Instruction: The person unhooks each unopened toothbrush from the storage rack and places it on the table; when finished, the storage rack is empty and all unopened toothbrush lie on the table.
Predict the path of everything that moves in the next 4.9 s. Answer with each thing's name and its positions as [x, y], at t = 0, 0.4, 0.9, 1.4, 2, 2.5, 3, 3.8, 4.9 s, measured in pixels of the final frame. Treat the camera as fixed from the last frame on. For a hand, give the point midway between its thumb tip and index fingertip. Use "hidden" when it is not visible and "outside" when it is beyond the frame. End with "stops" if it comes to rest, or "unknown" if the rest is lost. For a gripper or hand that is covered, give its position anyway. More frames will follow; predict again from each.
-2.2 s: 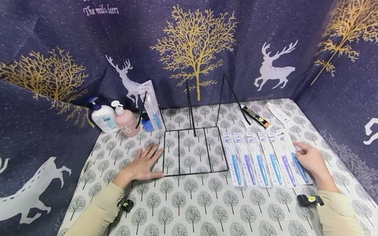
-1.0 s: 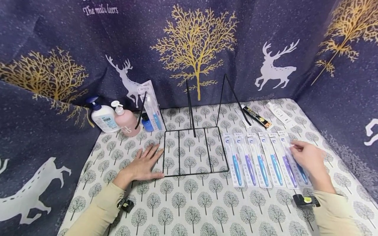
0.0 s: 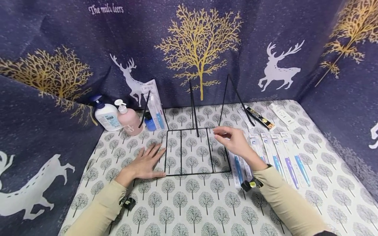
packaged blue toothbrush: [155, 106] [155, 106] [155, 106] [155, 106] [154, 107] [155, 112] [155, 115] [152, 134] [149, 156]
right hand: [213, 134] [192, 127] [170, 116] [160, 109] [156, 113] [158, 112] [159, 113] [157, 130] [156, 153]

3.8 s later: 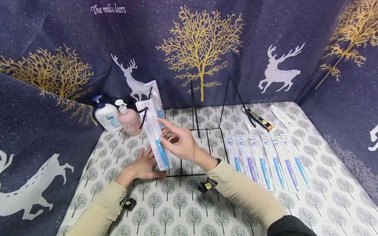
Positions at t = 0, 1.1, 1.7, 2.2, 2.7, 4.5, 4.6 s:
packaged blue toothbrush: [154, 135] [152, 158] [196, 157] [288, 147] [306, 136] [323, 174] [316, 165]
right hand: [159, 131] [158, 154] [201, 154] [264, 136] [303, 128] [313, 152] [305, 146]

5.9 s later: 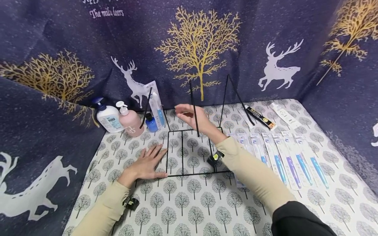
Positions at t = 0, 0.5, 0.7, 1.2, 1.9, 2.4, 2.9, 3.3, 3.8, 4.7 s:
packaged blue toothbrush: [157, 106] [156, 105] [155, 107] [155, 111] [155, 121] [153, 135] [149, 159] [168, 165] [254, 137] [327, 144]
right hand: [175, 111] [161, 103] [157, 105] [156, 106] [157, 111] [155, 126] [151, 151] [173, 156] [265, 131] [329, 127]

